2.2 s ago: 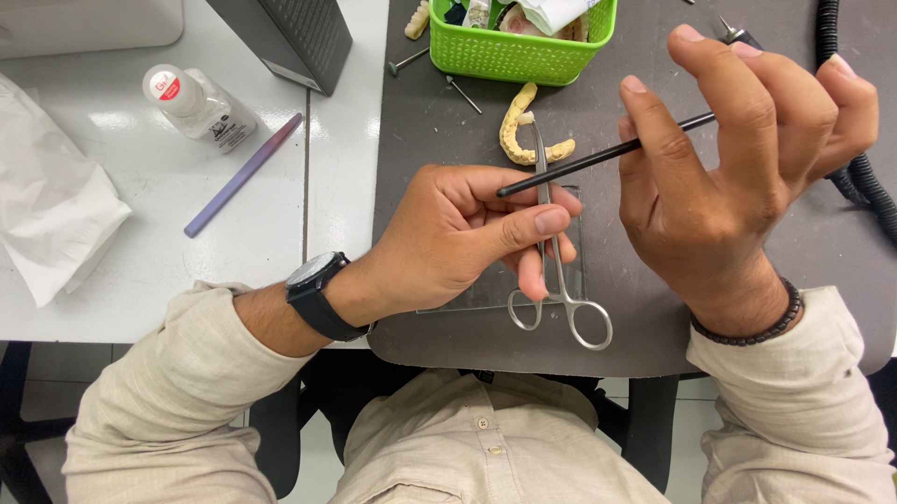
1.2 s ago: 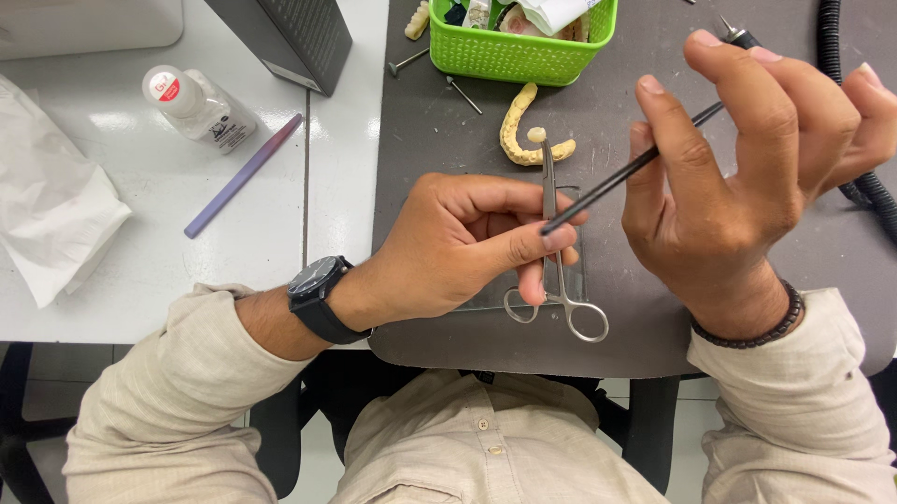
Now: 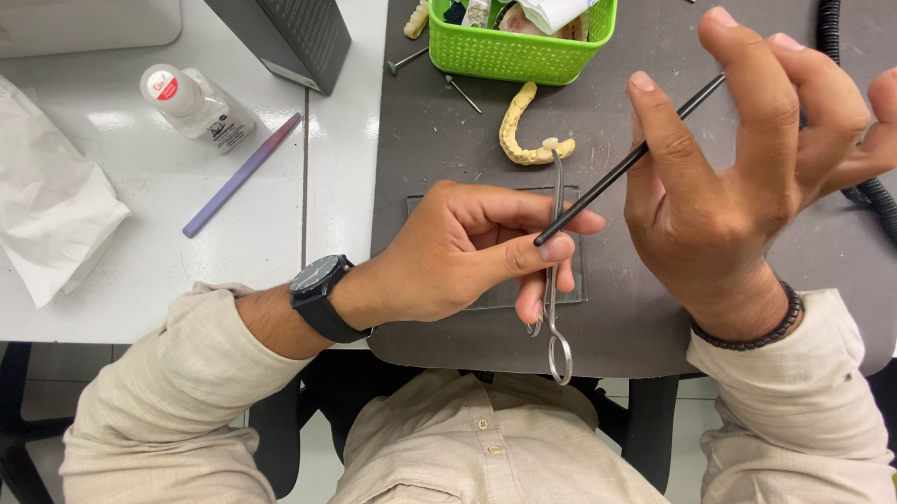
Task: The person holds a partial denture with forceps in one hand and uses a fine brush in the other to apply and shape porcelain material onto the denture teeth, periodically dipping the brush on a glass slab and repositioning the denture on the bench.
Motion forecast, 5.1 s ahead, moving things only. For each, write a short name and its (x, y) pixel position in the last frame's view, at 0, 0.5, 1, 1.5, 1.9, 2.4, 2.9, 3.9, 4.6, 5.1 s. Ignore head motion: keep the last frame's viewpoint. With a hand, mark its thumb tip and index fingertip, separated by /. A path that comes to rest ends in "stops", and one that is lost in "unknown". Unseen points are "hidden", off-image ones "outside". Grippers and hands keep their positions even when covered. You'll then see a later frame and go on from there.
steel forceps with small dental crown: (554, 258) (546, 249) (542, 246) (501, 154) (523, 128) (519, 125) (503, 181) (524, 233) (519, 240) (520, 241)
fine black-handled brush: (638, 154) (674, 175) (658, 168) (827, 144) (748, 208) (724, 244) (718, 243) (604, 152) (793, 220) (783, 229)
left hand: (556, 246)/(596, 230) (549, 232)/(577, 220) (544, 223)/(581, 212) (506, 143)/(554, 121) (517, 152)/(548, 103) (516, 153)/(546, 105) (518, 171)/(539, 118) (542, 221)/(562, 185) (534, 212)/(569, 199) (535, 215)/(569, 199)
right hand: (675, 147)/(650, 109) (650, 141)/(673, 104) (683, 156)/(679, 114) (775, 111)/(775, 98) (725, 179)/(722, 151) (683, 198)/(704, 199) (661, 198)/(705, 202) (655, 128)/(642, 114) (739, 204)/(745, 162) (717, 210)/(728, 163)

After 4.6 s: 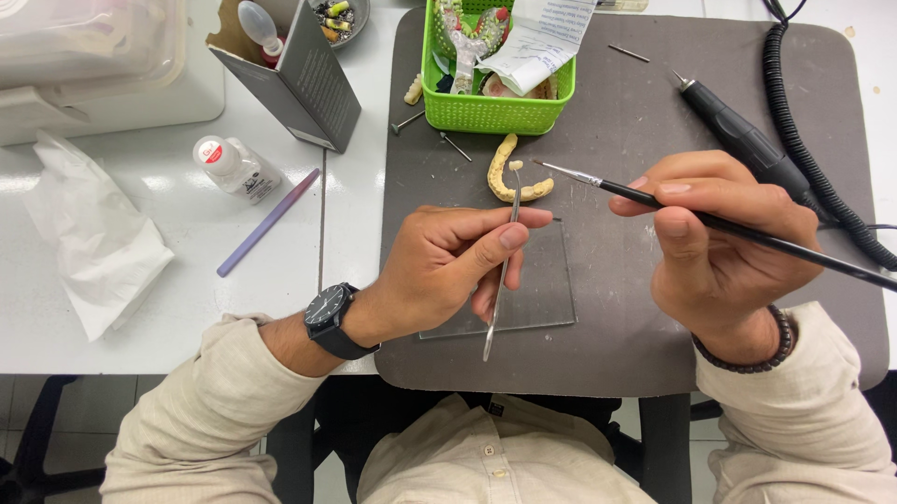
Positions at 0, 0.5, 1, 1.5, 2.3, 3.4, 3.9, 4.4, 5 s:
steel forceps with small dental crown: (506, 260) (507, 261) (507, 260) (505, 259) (526, 269) (522, 266) (522, 267) (391, 148) (416, 157)
fine black-handled brush: (718, 224) (711, 232) (711, 235) (742, 187) (591, 197) (725, 157) (702, 180) (589, 157) (562, 178)
left hand: (516, 234)/(547, 224) (516, 237)/(547, 224) (516, 236)/(547, 225) (513, 232)/(546, 219) (534, 259)/(562, 247) (527, 250)/(562, 234) (530, 251)/(563, 239) (372, 109)/(405, 83) (403, 123)/(435, 97)
right hand: (672, 214)/(677, 181) (656, 220)/(663, 183) (646, 220)/(658, 185) (638, 179)/(676, 142) (603, 171)/(599, 140) (689, 157)/(685, 131) (667, 183)/(662, 162) (551, 183)/(543, 191) (517, 210)/(515, 211)

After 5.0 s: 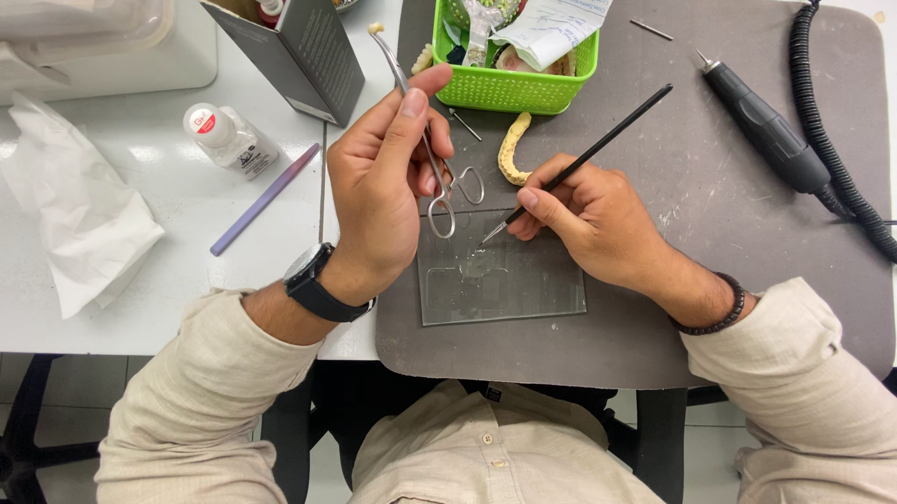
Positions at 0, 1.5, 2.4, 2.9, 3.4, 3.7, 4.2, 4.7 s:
steel forceps with small dental crown: (425, 137) (515, 242) (517, 245) (520, 227) (525, 240) (526, 243) stops
fine black-handled brush: (576, 164) (722, 168) (721, 168) (690, 122) (580, 163) (597, 160) (625, 166) (588, 164)
left hand: (412, 100)/(447, 72) (529, 217)/(565, 210) (528, 219)/(564, 209) (530, 211)/(562, 184) (536, 224)/(570, 204) (538, 230)/(572, 207) (528, 218)/(571, 209) (527, 224)/(570, 214)
right hand: (527, 196)/(524, 197) (685, 159)/(686, 145) (675, 157)/(676, 143) (642, 139)/(662, 108) (622, 166)/(606, 133) (633, 164)/(614, 129) (622, 153)/(627, 114) (619, 153)/(607, 123)

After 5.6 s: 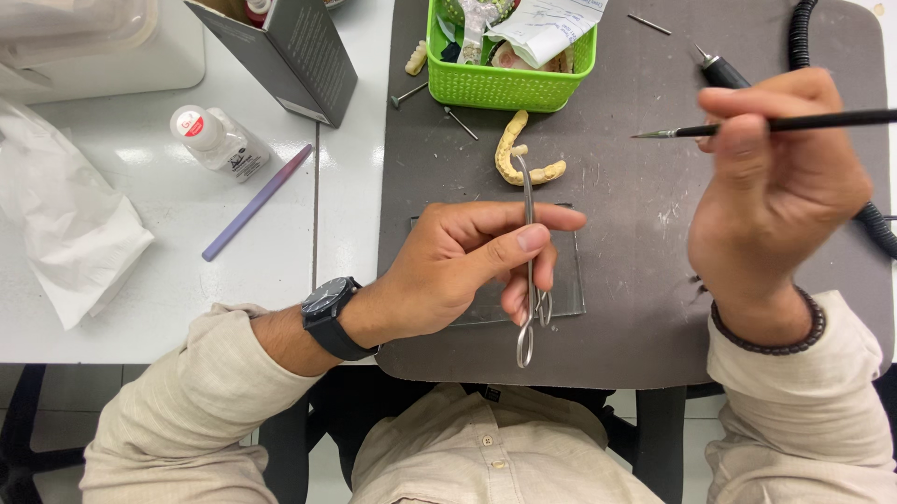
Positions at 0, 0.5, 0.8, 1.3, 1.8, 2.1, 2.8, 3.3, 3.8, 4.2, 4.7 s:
fine black-handled brush: (778, 125) (738, 175) (733, 180) (733, 179) (730, 183) (729, 183) (725, 189) (725, 188) (737, 180) (730, 186) (747, 181)
right hand: (715, 125)/(711, 102) (746, 186)/(721, 161) (736, 195)/(706, 166) (729, 188)/(701, 164) (724, 192)/(700, 167) (725, 192)/(703, 166) (715, 196)/(700, 169) (720, 198)/(700, 172) (752, 192)/(736, 162) (722, 200)/(704, 170) (770, 193)/(745, 154)

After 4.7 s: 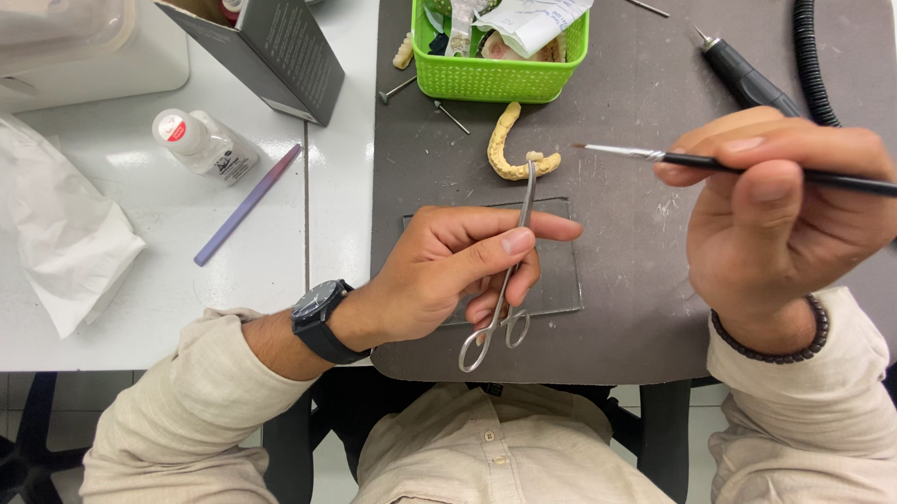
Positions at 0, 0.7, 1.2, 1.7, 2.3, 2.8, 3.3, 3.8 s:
steel forceps with small dental crown: (513, 262) (522, 261) stops
fine black-handled brush: (746, 168) (584, 184) (590, 184) (754, 199) (607, 195) (581, 170) (778, 186) (714, 213)
right hand: (770, 180)/(745, 140) (614, 161)/(600, 127) (627, 157)/(613, 115) (643, 138)/(665, 99) (606, 170)/(625, 130) (619, 159)/(612, 123) (656, 146)/(668, 117) (661, 204)/(681, 171)

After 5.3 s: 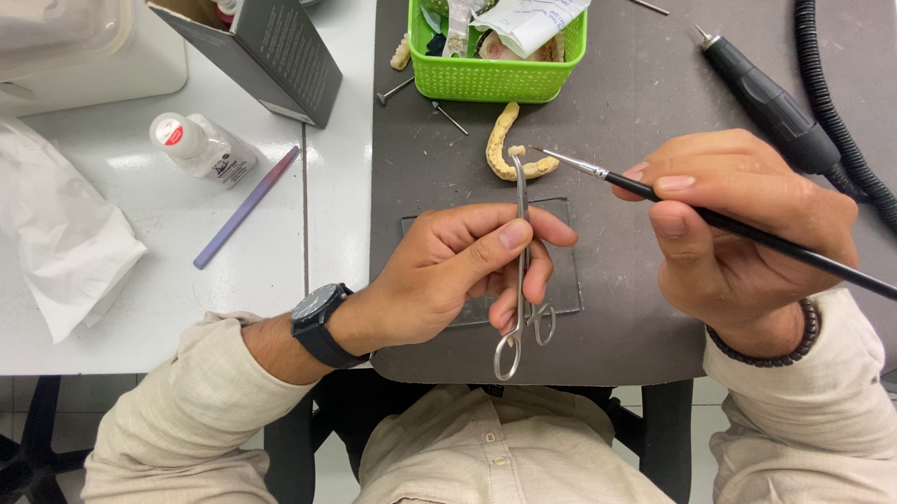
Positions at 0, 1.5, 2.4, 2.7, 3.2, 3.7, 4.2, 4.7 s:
steel forceps with small dental crown: (523, 260) (519, 261) (525, 262) (526, 262) (518, 241) stops
fine black-handled brush: (718, 220) (744, 220) (591, 171) (590, 173) (750, 132) (728, 200) (719, 211) (733, 208)
left hand: (514, 225)/(568, 242) (516, 233)/(568, 250) (515, 233)/(563, 244) (518, 234)/(565, 246) (509, 219)/(565, 229) (511, 217)/(564, 228) (511, 220)/(564, 229) (505, 209)/(558, 218)
right hand: (661, 201)/(687, 175) (668, 204)/(697, 170) (625, 159)/(610, 118) (626, 158)/(612, 115) (710, 162)/(704, 119) (684, 196)/(706, 159) (652, 204)/(676, 170) (675, 190)/(694, 154)

